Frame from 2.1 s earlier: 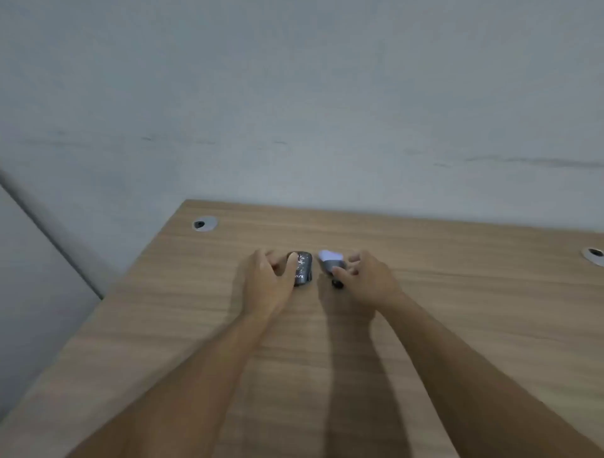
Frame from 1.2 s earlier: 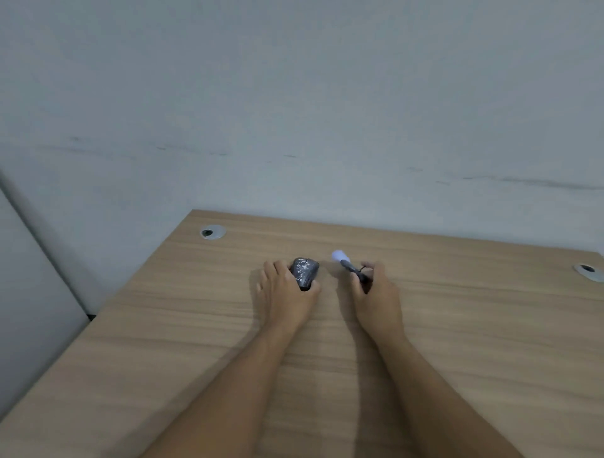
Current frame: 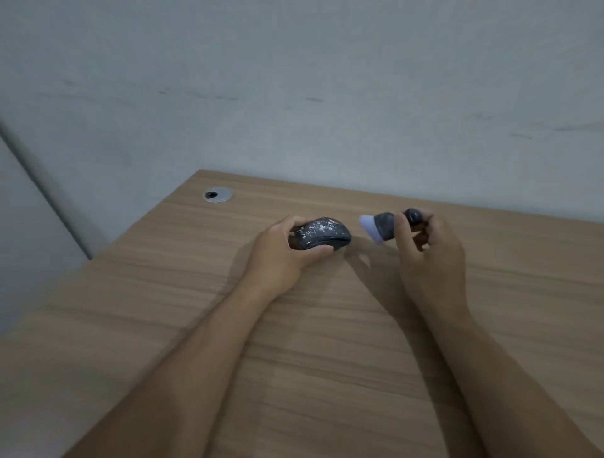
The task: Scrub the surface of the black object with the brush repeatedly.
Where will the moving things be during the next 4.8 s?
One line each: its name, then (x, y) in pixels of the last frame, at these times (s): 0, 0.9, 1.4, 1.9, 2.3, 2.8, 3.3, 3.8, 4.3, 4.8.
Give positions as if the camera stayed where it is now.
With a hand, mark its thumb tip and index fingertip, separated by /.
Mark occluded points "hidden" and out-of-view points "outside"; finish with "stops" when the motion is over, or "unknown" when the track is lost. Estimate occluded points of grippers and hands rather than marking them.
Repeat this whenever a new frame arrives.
black computer mouse: (320, 234) (331, 238) stops
black-handled brush with lavender bristles: (388, 225) (375, 222) (375, 234) (381, 228) (366, 225) (385, 223) (374, 233) (380, 228) (378, 221) (363, 227)
left hand: (331, 248)/(319, 224) (337, 256)/(332, 224) (339, 253)/(329, 226) (339, 254)/(328, 225) (339, 258)/(334, 223) (340, 254)/(333, 227) (338, 252)/(329, 228) (341, 254)/(329, 225) stops
right hand: (403, 219)/(404, 219) (390, 221)/(388, 219) (391, 232)/(390, 233) (394, 226)/(394, 232) (381, 227)/(381, 220) (398, 223)/(398, 222) (387, 230)/(388, 231) (393, 223)/(395, 226) (391, 225)/(391, 220) (379, 228)/(380, 221)

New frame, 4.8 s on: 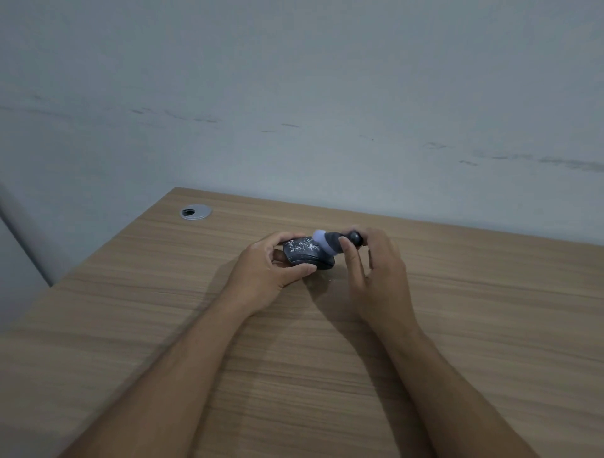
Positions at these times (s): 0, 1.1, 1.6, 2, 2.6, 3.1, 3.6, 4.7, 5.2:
black-handled brush with lavender bristles: (335, 242) (339, 244) (347, 237) (342, 239) (340, 239) (324, 241) (348, 239) (357, 242) (341, 238)
left hand: (312, 270)/(306, 239) (311, 268)/(304, 239) (315, 269)/(308, 237) (316, 270)/(311, 240) (320, 268)/(309, 235) (309, 262)/(308, 232) (304, 265)/(315, 227) (317, 264)/(305, 227) (318, 263)/(310, 236)
right hand: (349, 243)/(349, 237) (349, 243)/(350, 240) (360, 236)/(360, 236) (353, 238)/(355, 234) (349, 233)/(352, 234) (338, 238)/(339, 236) (360, 232)/(359, 233) (368, 238)/(367, 237) (358, 237)/(359, 236)

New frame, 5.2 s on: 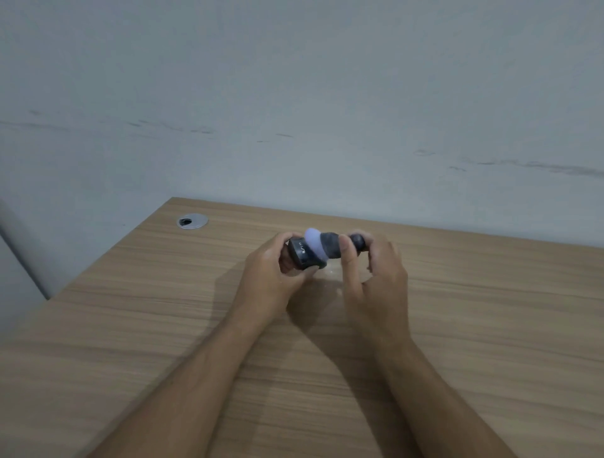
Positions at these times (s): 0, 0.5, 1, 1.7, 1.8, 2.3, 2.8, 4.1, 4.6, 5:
black-handled brush with lavender bristles: (333, 245) (326, 251) (334, 242) (347, 248) (336, 248) (315, 256) (337, 253) (342, 248) (330, 251) (350, 252)
left hand: (312, 269)/(304, 243) (310, 263)/(298, 237) (310, 256)/(298, 242) (303, 259)/(297, 247) (306, 262)/(298, 245) (306, 272)/(295, 249) (306, 272)/(297, 241) (296, 268)/(308, 238) (292, 272)/(306, 239) (286, 272)/(314, 243)
right hand: (349, 244)/(350, 242) (337, 249)/(339, 245) (349, 246)/(349, 239) (362, 245)/(359, 246) (353, 245)/(351, 246) (329, 252)/(330, 249) (344, 246)/(348, 247) (354, 243)/(355, 242) (343, 248)/(346, 246) (362, 245)/(361, 248)

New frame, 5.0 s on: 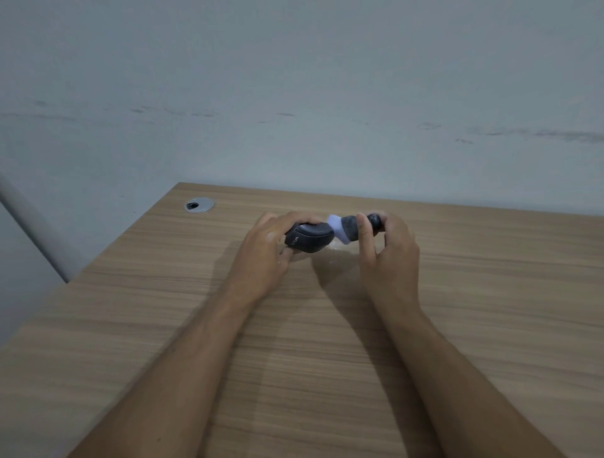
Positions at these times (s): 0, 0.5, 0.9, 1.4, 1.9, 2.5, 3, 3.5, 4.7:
black computer mouse: (309, 237) (310, 234) (307, 227) (303, 227) (302, 226) (308, 230) (312, 231) (305, 228) (300, 226)
black-handled brush with lavender bristles: (353, 227) (350, 222) (341, 229) (347, 229) (335, 220) (335, 218) (334, 222) (326, 229) (344, 225)
left hand: (291, 249)/(317, 220) (310, 254)/(312, 215) (314, 247)/(304, 214) (311, 238)/(300, 222) (312, 241)/(296, 221) (296, 254)/(307, 216) (319, 247)/(309, 213) (317, 242)/(302, 220) (309, 237)/(296, 221)
right hand: (364, 220)/(363, 223) (367, 218)/(365, 220) (357, 223)/(355, 226) (359, 223)/(357, 226) (352, 221)/(351, 218) (347, 214)/(350, 216) (353, 216)/(351, 219) (342, 226)/(340, 223) (357, 222)/(356, 222)

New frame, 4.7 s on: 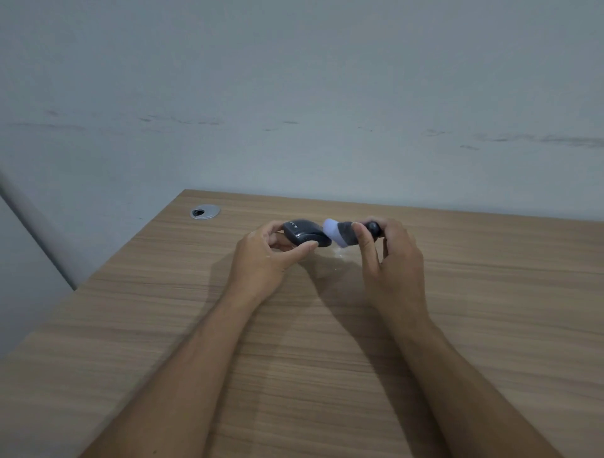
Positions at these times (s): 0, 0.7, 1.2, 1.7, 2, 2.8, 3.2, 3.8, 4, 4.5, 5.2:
black computer mouse: (306, 233) (317, 241) (316, 242) (317, 243) (318, 244) (319, 239) (316, 233) (316, 233) (318, 235) (313, 233) (310, 237)
black-handled brush with lavender bristles: (350, 232) (358, 237) (352, 232) (345, 236) (356, 233) (360, 231) (360, 236) (327, 235) (334, 223) (338, 229) (352, 237)
left hand: (314, 245)/(302, 228) (320, 262)/(311, 226) (313, 260)/(316, 225) (313, 257)/(317, 227) (313, 256)/(320, 226) (320, 260)/(313, 224) (318, 250)/(305, 220) (317, 259)/(311, 224) (313, 258)/(312, 228) (321, 254)/(310, 222) (316, 261)/(300, 232)
right hand: (362, 229)/(361, 229) (366, 229)/(367, 232) (361, 227)/(366, 228) (360, 229)/(362, 230) (371, 225)/(371, 229) (371, 228)/(369, 230) (373, 229)/(368, 234) (345, 227)/(346, 227) (346, 225)/(345, 220) (351, 230)/(352, 225) (361, 232)/(359, 233)

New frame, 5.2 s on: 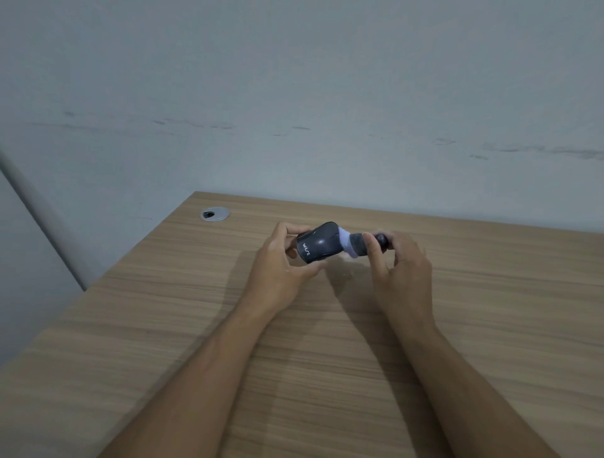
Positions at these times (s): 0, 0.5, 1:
black-handled brush with lavender bristles: (361, 244) (361, 234) (372, 230)
left hand: (324, 266)/(309, 237) (316, 262)/(310, 231) (307, 255)/(320, 221)
right hand: (370, 239)/(368, 240) (372, 232)/(372, 232) (383, 225)/(381, 228)

